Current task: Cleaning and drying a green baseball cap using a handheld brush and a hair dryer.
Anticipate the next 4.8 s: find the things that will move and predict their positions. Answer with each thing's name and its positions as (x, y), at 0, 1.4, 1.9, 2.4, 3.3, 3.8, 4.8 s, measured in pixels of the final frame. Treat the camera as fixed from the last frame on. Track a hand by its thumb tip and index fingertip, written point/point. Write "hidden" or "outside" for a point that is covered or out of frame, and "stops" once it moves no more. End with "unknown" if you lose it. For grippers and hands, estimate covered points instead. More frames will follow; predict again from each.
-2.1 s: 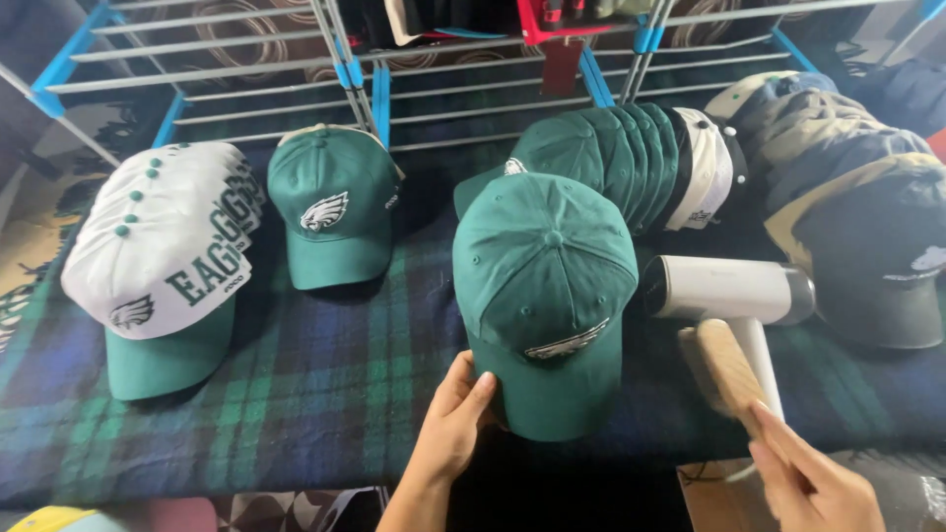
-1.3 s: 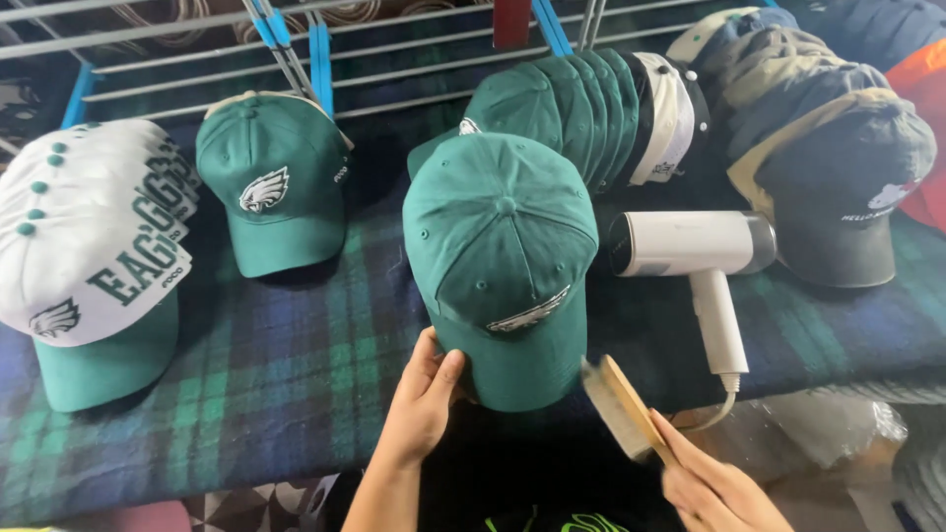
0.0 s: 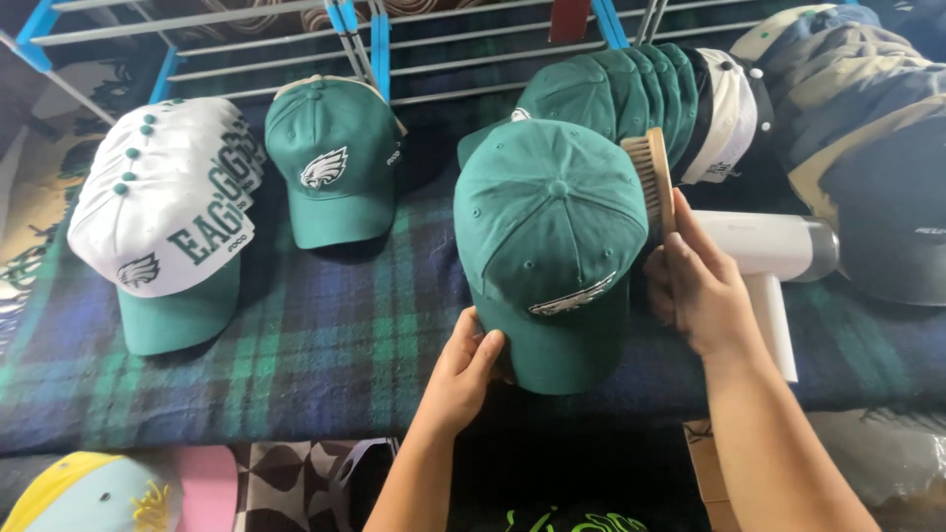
wooden bristle brush: (659, 207) (622, 360) (589, 277) (549, 172) (466, 140) (675, 212) (667, 249)
left hand: (496, 333)/(504, 315) (391, 306)/(478, 300) (499, 338)/(496, 314) (490, 339)/(496, 313) (495, 340)/(499, 319) (498, 338)/(496, 319) (494, 338)/(492, 310)
right hand: (677, 244)/(681, 199) (689, 392)/(639, 367) (659, 289)/(596, 276) (620, 189)/(567, 161) (485, 121)/(491, 128) (720, 256)/(693, 220) (675, 302)/(682, 255)

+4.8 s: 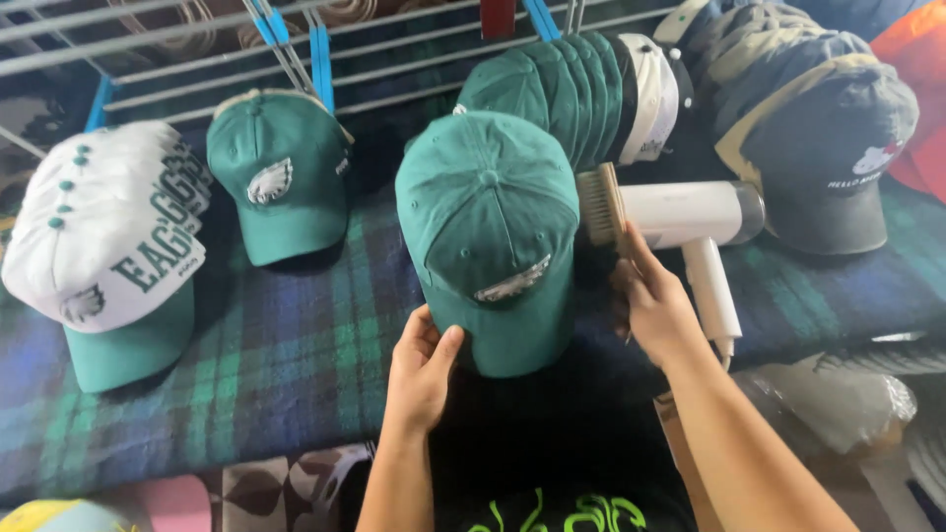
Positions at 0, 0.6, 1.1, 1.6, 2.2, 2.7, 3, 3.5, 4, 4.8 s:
wooden bristle brush: (609, 225) (597, 207) (601, 52) (353, 288) (477, 186) (393, 113) (480, 168) (452, 95) (377, 195) (379, 281)
left hand: (455, 328)/(452, 302) (457, 329)/(457, 308) (446, 330)/(438, 307) (417, 333)/(394, 276) (403, 225)/(419, 174) (401, 189)/(427, 132) (420, 188)/(442, 137) (422, 124)/(443, 87) (355, 210)/(361, 192) (396, 338)/(378, 301)
right hand: (622, 274)/(623, 229) (621, 275)/(620, 210) (655, 95)/(626, 58) (494, 346)/(464, 297) (557, 211)/(546, 119) (557, 229)/(555, 120) (561, 219)/(550, 112) (572, 223)/(598, 95) (559, 215)/(573, 100) (565, 203)/(547, 122)

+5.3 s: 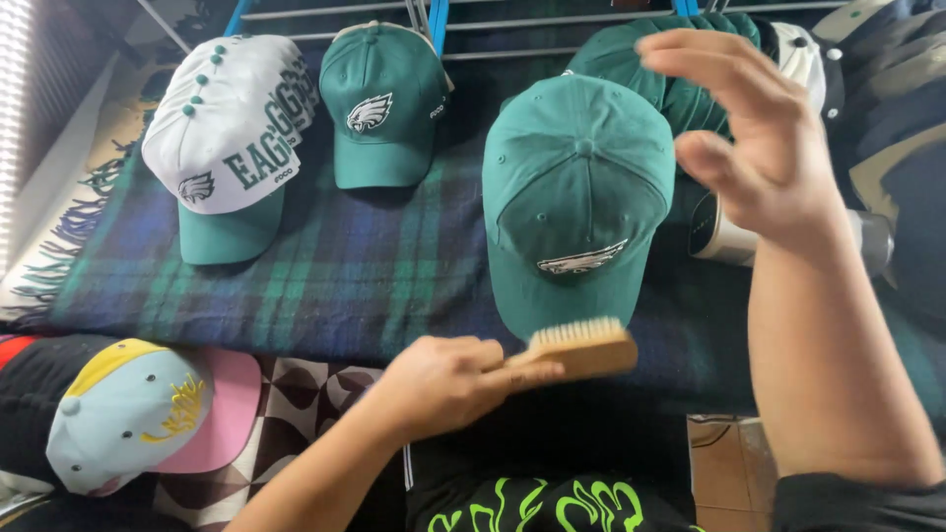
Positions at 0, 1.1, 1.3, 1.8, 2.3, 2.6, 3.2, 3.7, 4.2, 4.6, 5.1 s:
wooden bristle brush: (554, 355) (637, 295) (569, 348) (414, 277) (460, 257) (464, 194) (482, 106) (462, 220) (441, 229) (454, 228) (438, 241)
white handheld hair dryer: (746, 244) (746, 244) (746, 244) (746, 244) (746, 244) (746, 244) (746, 244) (785, 236) (811, 274) (750, 350) (708, 342)
left hand: (509, 382)/(555, 360) (597, 351)/(602, 353) (513, 375)/(526, 368) (433, 339)/(412, 285) (457, 296)/(426, 244) (468, 273)/(451, 219) (447, 136)/(465, 107) (429, 272)/(425, 240) (572, 363)/(578, 321) (430, 270)/(428, 247) (457, 308)/(425, 265)
right hand: (682, 143)/(651, 67) (575, 156)/(539, 103) (578, 151)/(543, 100) (582, 152)/(547, 102) (595, 135)/(568, 101) (669, 204)/(669, 145) (847, 343)/(845, 308) (782, 302)/(816, 268) (812, 379)/(746, 299) (731, 438)/(666, 396) (664, 440)/(609, 391)

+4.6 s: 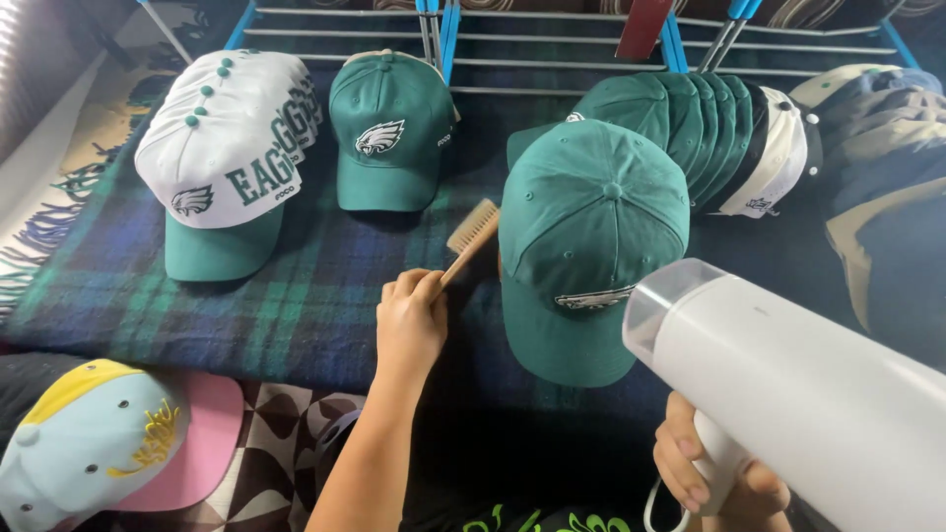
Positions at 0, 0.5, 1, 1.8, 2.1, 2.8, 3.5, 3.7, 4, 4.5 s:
wooden bristle brush: (463, 254) (448, 266) (450, 274) stops
white handheld hair dryer: hidden (763, 361) (515, 367) (489, 316) (462, 291) (464, 312) (486, 323) (425, 230) (405, 227) (522, 102)
left hand: (437, 296)/(436, 272) (466, 335)/(435, 291) (504, 435)/(509, 426) (472, 350)/(481, 365) (484, 352)/(493, 364) (480, 355)/(488, 376) (479, 370)/(483, 373) (440, 291)/(444, 292) (427, 261)/(424, 263) (522, 159)/(492, 164)
right hand: (766, 477)/(690, 433) (701, 478)/(633, 426) (540, 480)/(515, 464) (679, 228)/(649, 174) (683, 223)/(658, 176) (681, 223)/(656, 176) (679, 231)/(655, 175) (680, 225)/(654, 177) (676, 225)/(660, 168) (673, 224)/(689, 134)

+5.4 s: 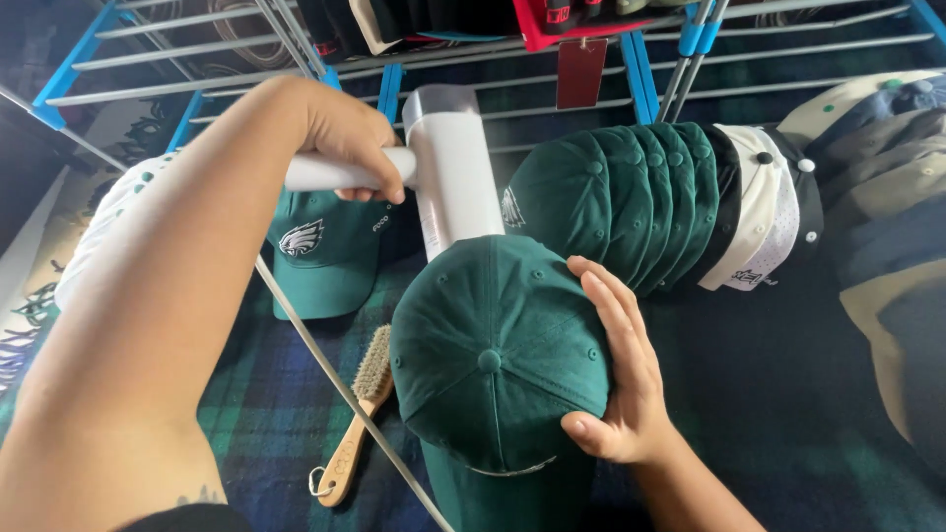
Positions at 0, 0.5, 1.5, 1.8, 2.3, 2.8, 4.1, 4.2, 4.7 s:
white handheld hair dryer: (448, 174) (348, 247) (346, 517) outside outside outside outside outside outside
left hand: (400, 199)/(373, 200) (327, 296)/(320, 304) outside/(343, 516) outside outside outside outside outside outside
right hand: (573, 423)/(585, 280) (564, 431)/(583, 278) (565, 443)/(566, 311) (571, 440)/(573, 314) (572, 441)/(575, 321) (670, 415)/(590, 322) (719, 364)/(610, 311) (712, 361)/(609, 306) (686, 346)/(598, 295)

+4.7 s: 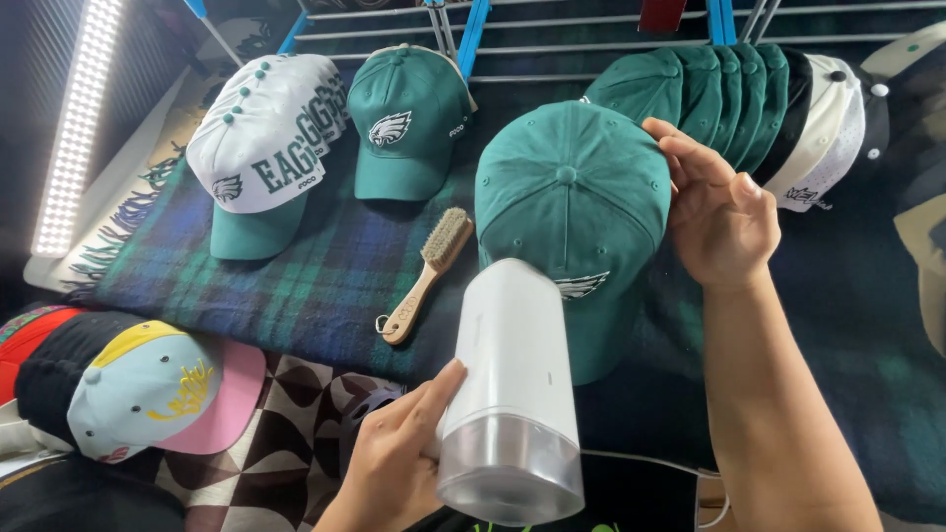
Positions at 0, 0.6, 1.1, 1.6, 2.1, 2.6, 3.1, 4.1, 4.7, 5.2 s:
white handheld hair dryer: (510, 392) (516, 248) (518, 43) (784, 72) (882, 260) (810, 337) (857, 212) (694, 8) (804, 66) (702, 4)
left hand: (484, 444)/(454, 368) (486, 354)/(456, 360) (481, 107)/(485, 52) (687, 180)/(674, 21) (566, 273)/(580, 227) (475, 227)/(470, 184) (494, 288)/(483, 240) (496, 306)/(483, 242) stops
right hand: (743, 180)/(668, 144) (678, 210)/(647, 143) (664, 214)/(646, 141) (713, 233)/(757, 166) (831, 342)/(849, 249) (786, 383)/(855, 298) (910, 270)/(898, 253) (745, 1)/(751, 15) (827, 133)/(875, 95) (725, 74)/(769, 73)

